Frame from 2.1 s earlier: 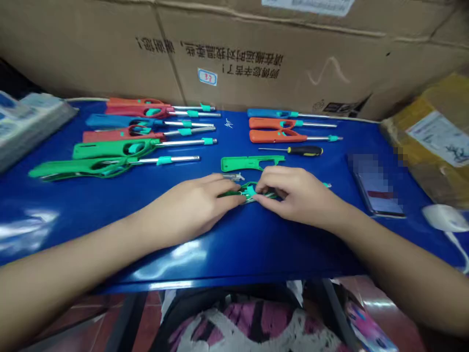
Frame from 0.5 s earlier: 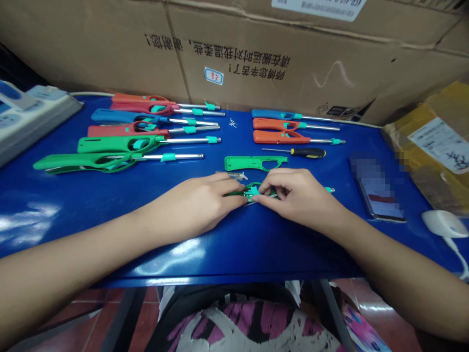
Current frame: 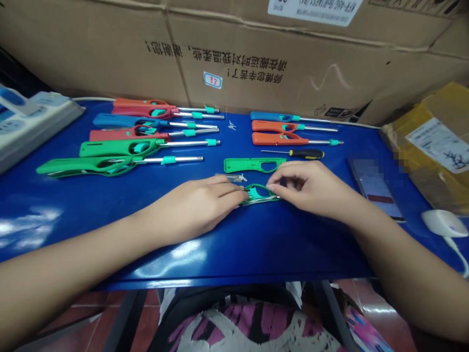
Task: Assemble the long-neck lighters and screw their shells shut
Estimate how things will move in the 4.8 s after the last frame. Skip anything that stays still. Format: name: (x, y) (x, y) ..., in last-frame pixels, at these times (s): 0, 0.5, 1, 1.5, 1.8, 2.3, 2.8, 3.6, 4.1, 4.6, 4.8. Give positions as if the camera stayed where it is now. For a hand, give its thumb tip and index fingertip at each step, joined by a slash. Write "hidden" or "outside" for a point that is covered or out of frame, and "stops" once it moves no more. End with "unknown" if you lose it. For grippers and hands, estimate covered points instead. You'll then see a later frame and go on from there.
clear gas tank with valve: (234, 178) (234, 178) (231, 178) (229, 182) (233, 175) (240, 186) stops
left hand: (234, 207)/(246, 201) (232, 209)/(250, 202) (234, 184)/(239, 177) (232, 185)/(224, 183) (232, 180)/(232, 174) (243, 195)/(247, 187) (241, 188)/(245, 186) stops
right hand: (269, 186)/(269, 191) (272, 195)/(269, 195) (265, 201)/(262, 202) (265, 205)/(264, 205) (265, 201)/(269, 204) (264, 192)/(267, 192) stops

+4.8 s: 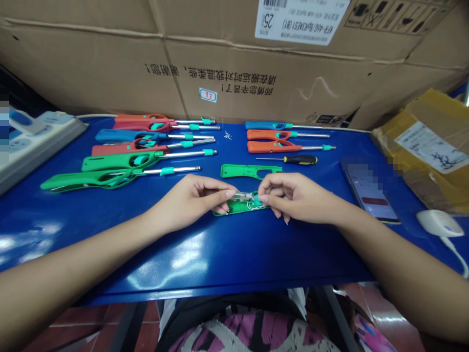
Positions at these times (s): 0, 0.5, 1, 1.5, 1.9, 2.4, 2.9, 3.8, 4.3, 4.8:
right hand: (259, 200)/(262, 200) (258, 199)/(261, 200) (257, 200)/(259, 203) (258, 202)/(258, 204) (258, 200)/(260, 203) (259, 200)/(259, 204) (257, 200)/(259, 204) (259, 197)/(252, 202) (260, 197)/(254, 203) (261, 195)/(257, 200)

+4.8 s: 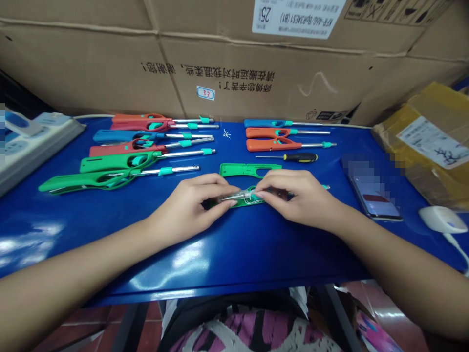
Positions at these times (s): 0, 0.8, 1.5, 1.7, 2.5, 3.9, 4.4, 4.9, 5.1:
green long-neck lighter body: (250, 199) (247, 199) (247, 199) (247, 199) (246, 198) (246, 197) (248, 194) (250, 189) (250, 190)
left hand: (236, 201)/(245, 193) (235, 199)/(243, 190) (233, 200)/(242, 190) (234, 200)/(241, 190) (230, 204)/(236, 201) (228, 202)/(234, 200) (232, 199)/(236, 194) (225, 190)/(228, 189) (227, 190)/(229, 190)
right hand: (260, 195)/(256, 199) (257, 194)/(255, 198) (255, 193)/(254, 196) (256, 194)/(255, 198) (259, 201)/(249, 190) (259, 199)/(250, 192) (262, 194)/(252, 187) (268, 188)/(259, 181) (267, 189)/(258, 181)

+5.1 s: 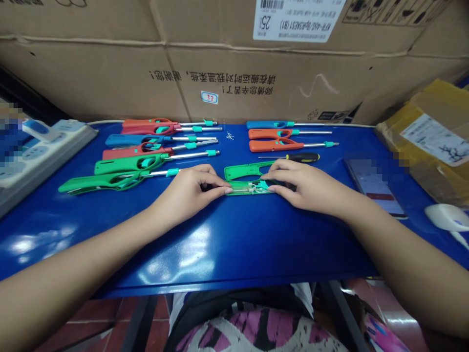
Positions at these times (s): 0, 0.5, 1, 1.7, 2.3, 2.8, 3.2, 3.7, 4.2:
left hand: (231, 189)/(233, 189) (234, 196)/(241, 189) (226, 204)/(254, 193) (226, 203)/(252, 194) (226, 201)/(250, 193) (226, 202)/(251, 194) stops
right hand: (270, 188)/(261, 181) (269, 185)/(258, 179) (271, 193)/(272, 191) (270, 191)/(266, 192) (258, 194)/(255, 196) (261, 196)/(256, 198) (261, 195)/(257, 199) (266, 196)/(260, 202) (275, 182)/(273, 185)

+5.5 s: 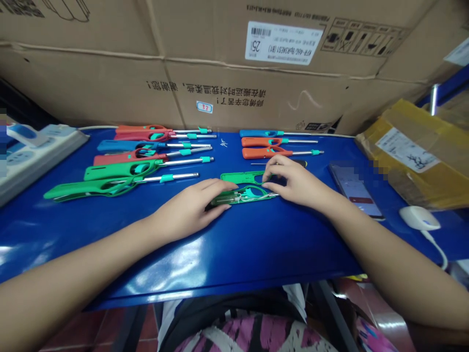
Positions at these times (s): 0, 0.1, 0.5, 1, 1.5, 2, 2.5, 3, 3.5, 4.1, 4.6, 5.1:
green long-neck lighter body: (251, 196) (251, 195) (250, 197) (246, 198) stops
green lighter shell cover: (248, 178) (250, 176) (244, 181) (241, 192) (241, 194) stops
left hand: (228, 206)/(237, 191) (230, 205)/(237, 192) (220, 189)/(236, 169) (226, 202)/(231, 185) (229, 205)/(230, 192) stops
right hand: (265, 185)/(264, 183) (265, 183)/(266, 183) (264, 174)/(265, 177) (255, 187)/(253, 183) (253, 202)/(248, 190) (255, 200)/(250, 189) (255, 202)/(250, 190) (253, 202)/(249, 189) (252, 201)/(249, 190) (251, 199)/(244, 188) (250, 197)/(241, 187) (252, 200)/(245, 189)

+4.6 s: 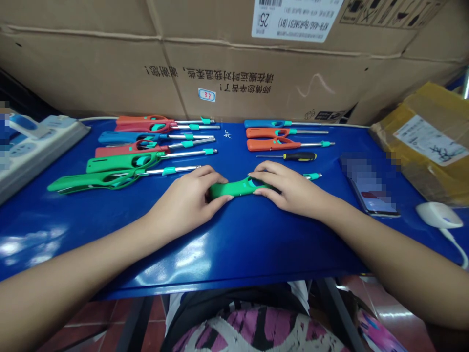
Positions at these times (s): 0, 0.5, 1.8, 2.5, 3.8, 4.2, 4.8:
green long-neck lighter body: (245, 191) (247, 192) (254, 187) (253, 184) (250, 177) (251, 177) (251, 190)
green lighter shell cover: (242, 187) (243, 188) (249, 184) (249, 181) (244, 174) (246, 175) (246, 184)
left hand: (231, 196)/(228, 187) (232, 199)/(232, 187) (229, 195)/(228, 194) (242, 193)/(245, 179) (233, 173)/(232, 169) (235, 176)/(233, 176) (234, 171)/(231, 172)
right hand: (255, 191)/(245, 181) (257, 194)/(250, 182) (263, 192)/(260, 188) (263, 189)/(248, 178) (265, 182)/(260, 180) (264, 183)/(254, 169) (254, 201)/(247, 177)

